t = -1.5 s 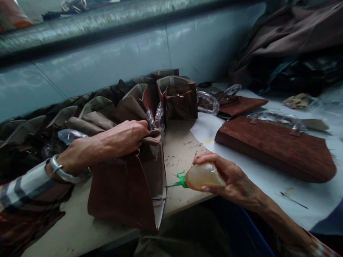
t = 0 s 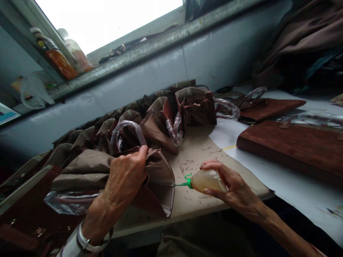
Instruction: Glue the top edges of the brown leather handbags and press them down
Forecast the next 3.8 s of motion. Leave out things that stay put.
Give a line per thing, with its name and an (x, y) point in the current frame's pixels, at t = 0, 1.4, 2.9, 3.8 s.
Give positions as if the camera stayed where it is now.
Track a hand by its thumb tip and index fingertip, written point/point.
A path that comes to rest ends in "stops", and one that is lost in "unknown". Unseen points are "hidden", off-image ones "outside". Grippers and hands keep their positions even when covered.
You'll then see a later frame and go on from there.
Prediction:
glue bottle with green nozzle: (206, 181) (199, 178) (197, 189) (195, 201)
left hand: (137, 165)/(146, 149) (142, 165)/(150, 151) (141, 172)/(149, 155) (140, 175)/(146, 168)
right hand: (201, 188)/(202, 171) (194, 182)/(195, 169) (192, 196)/(191, 181) (191, 211)/(189, 191)

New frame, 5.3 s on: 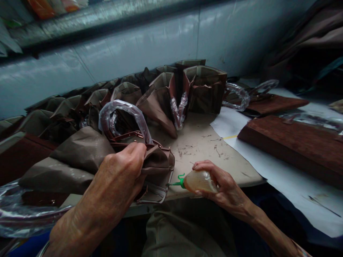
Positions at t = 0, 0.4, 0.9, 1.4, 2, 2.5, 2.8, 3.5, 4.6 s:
glue bottle with green nozzle: (199, 182) (200, 186) (198, 194) (196, 202) (196, 203) (198, 207) (199, 212) (197, 221) (202, 222)
brown leather handbag with pulled-out lining: (138, 170) (138, 172) (133, 184) (133, 188) (132, 190) (132, 192) (130, 194) (125, 199) (128, 200)
left hand: (136, 169)/(143, 164) (134, 170)/(142, 167) (127, 181)/(141, 177) (124, 189)/(143, 176) (122, 193)/(142, 179) (124, 192)/(136, 187) (127, 192)/(136, 188) (132, 193)/(138, 188) (129, 209)/(132, 212)
right hand: (193, 191)/(194, 172) (197, 196)/(195, 173) (192, 206)/(191, 181) (191, 217)/(191, 189) (191, 215)/(191, 190) (191, 219)/(193, 194) (191, 223)/(194, 196) (187, 233)/(192, 203) (188, 232)/(193, 207)

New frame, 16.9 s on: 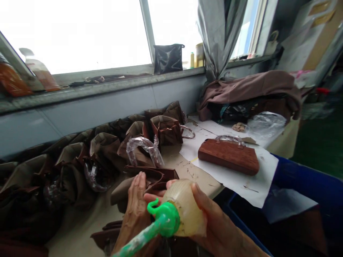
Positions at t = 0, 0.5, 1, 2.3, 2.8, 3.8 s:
glue bottle with green nozzle: (182, 208) (179, 196) (184, 180) (215, 189) (199, 191) (199, 197)
brown leather handbag with front strap: hidden (153, 229) (154, 242) (149, 233) (144, 233) (143, 234)
right hand: (193, 179)/(169, 183) (189, 169)/(159, 176) (195, 160)/(172, 165) (211, 186)/(211, 178) (196, 194)/(198, 181) (197, 204)/(197, 189)

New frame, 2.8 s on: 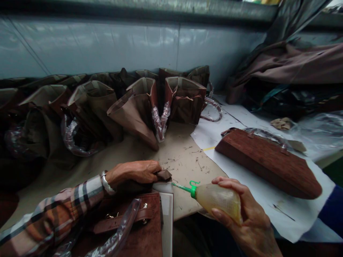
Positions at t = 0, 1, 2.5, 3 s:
glue bottle with green nozzle: (217, 201) (214, 209) (216, 207) (224, 202)
right hand: (210, 203)/(217, 185) (207, 216)/(214, 197) (211, 212)/(217, 195) (220, 206)/(225, 189)

